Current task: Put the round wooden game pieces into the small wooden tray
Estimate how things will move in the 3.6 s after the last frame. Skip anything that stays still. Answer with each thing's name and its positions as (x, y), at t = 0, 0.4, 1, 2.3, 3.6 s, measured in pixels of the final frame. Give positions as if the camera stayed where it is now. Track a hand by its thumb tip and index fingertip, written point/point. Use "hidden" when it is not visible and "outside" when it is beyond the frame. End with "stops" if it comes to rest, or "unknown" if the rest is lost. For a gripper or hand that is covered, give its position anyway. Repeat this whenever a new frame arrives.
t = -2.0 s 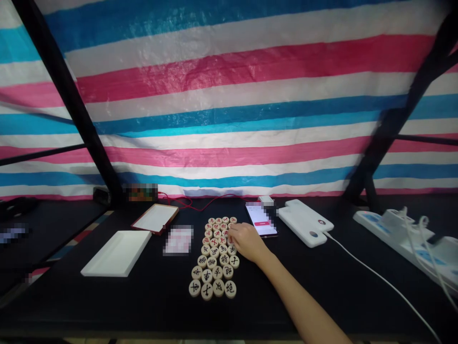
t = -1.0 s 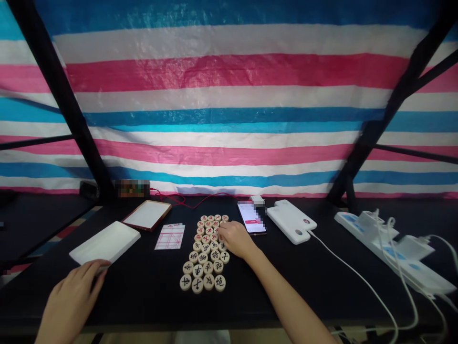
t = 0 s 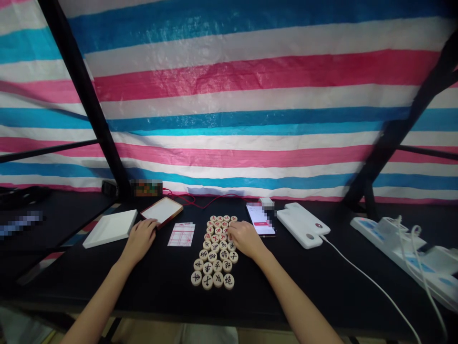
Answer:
small red-edged wooden tray: (162, 211) (151, 221) (153, 224) (166, 230) (171, 232)
folded white sheet with red print: (182, 234) (182, 234) (179, 230) (161, 233) (168, 236)
left hand: (154, 230)/(160, 224) (164, 233)/(167, 226) (164, 235)/(165, 236) (151, 231)/(151, 227) (153, 227)/(152, 223)
right hand: (231, 233)/(230, 237) (224, 235)/(219, 243) (181, 241)/(182, 237) (163, 236)/(166, 235) (215, 223)/(213, 224)

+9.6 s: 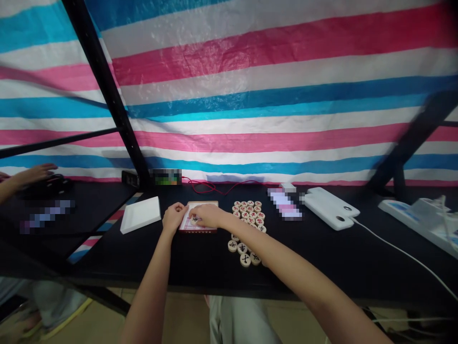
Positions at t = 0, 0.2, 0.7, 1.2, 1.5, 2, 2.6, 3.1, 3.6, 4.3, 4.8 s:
round wooden piece with black character: (194, 219) (191, 223) (185, 226) stops
round wooden piece with black character: (233, 246) (233, 246) (233, 246) (233, 246) (232, 246) (213, 222) (196, 224) stops
right hand: (197, 223)/(191, 219) (194, 226)/(186, 220) (191, 227)/(184, 223) (217, 235)/(215, 228) (235, 250)/(230, 245) (209, 229)/(210, 223) (196, 229)/(195, 224) (199, 227)/(198, 227) (213, 220)/(203, 220) (251, 272)/(242, 262) (244, 259)/(237, 255)

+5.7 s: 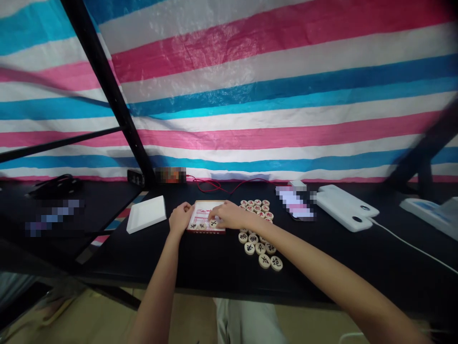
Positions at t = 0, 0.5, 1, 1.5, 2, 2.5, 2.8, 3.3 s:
round wooden piece with black character: (250, 248) (250, 248) (250, 248) (250, 249) (219, 218) (218, 225) stops
right hand: (217, 225)/(211, 221) (214, 228)/(206, 224) (240, 245)/(236, 239) (253, 255)/(246, 249) (221, 223)/(216, 218) (222, 227)/(215, 224) stops

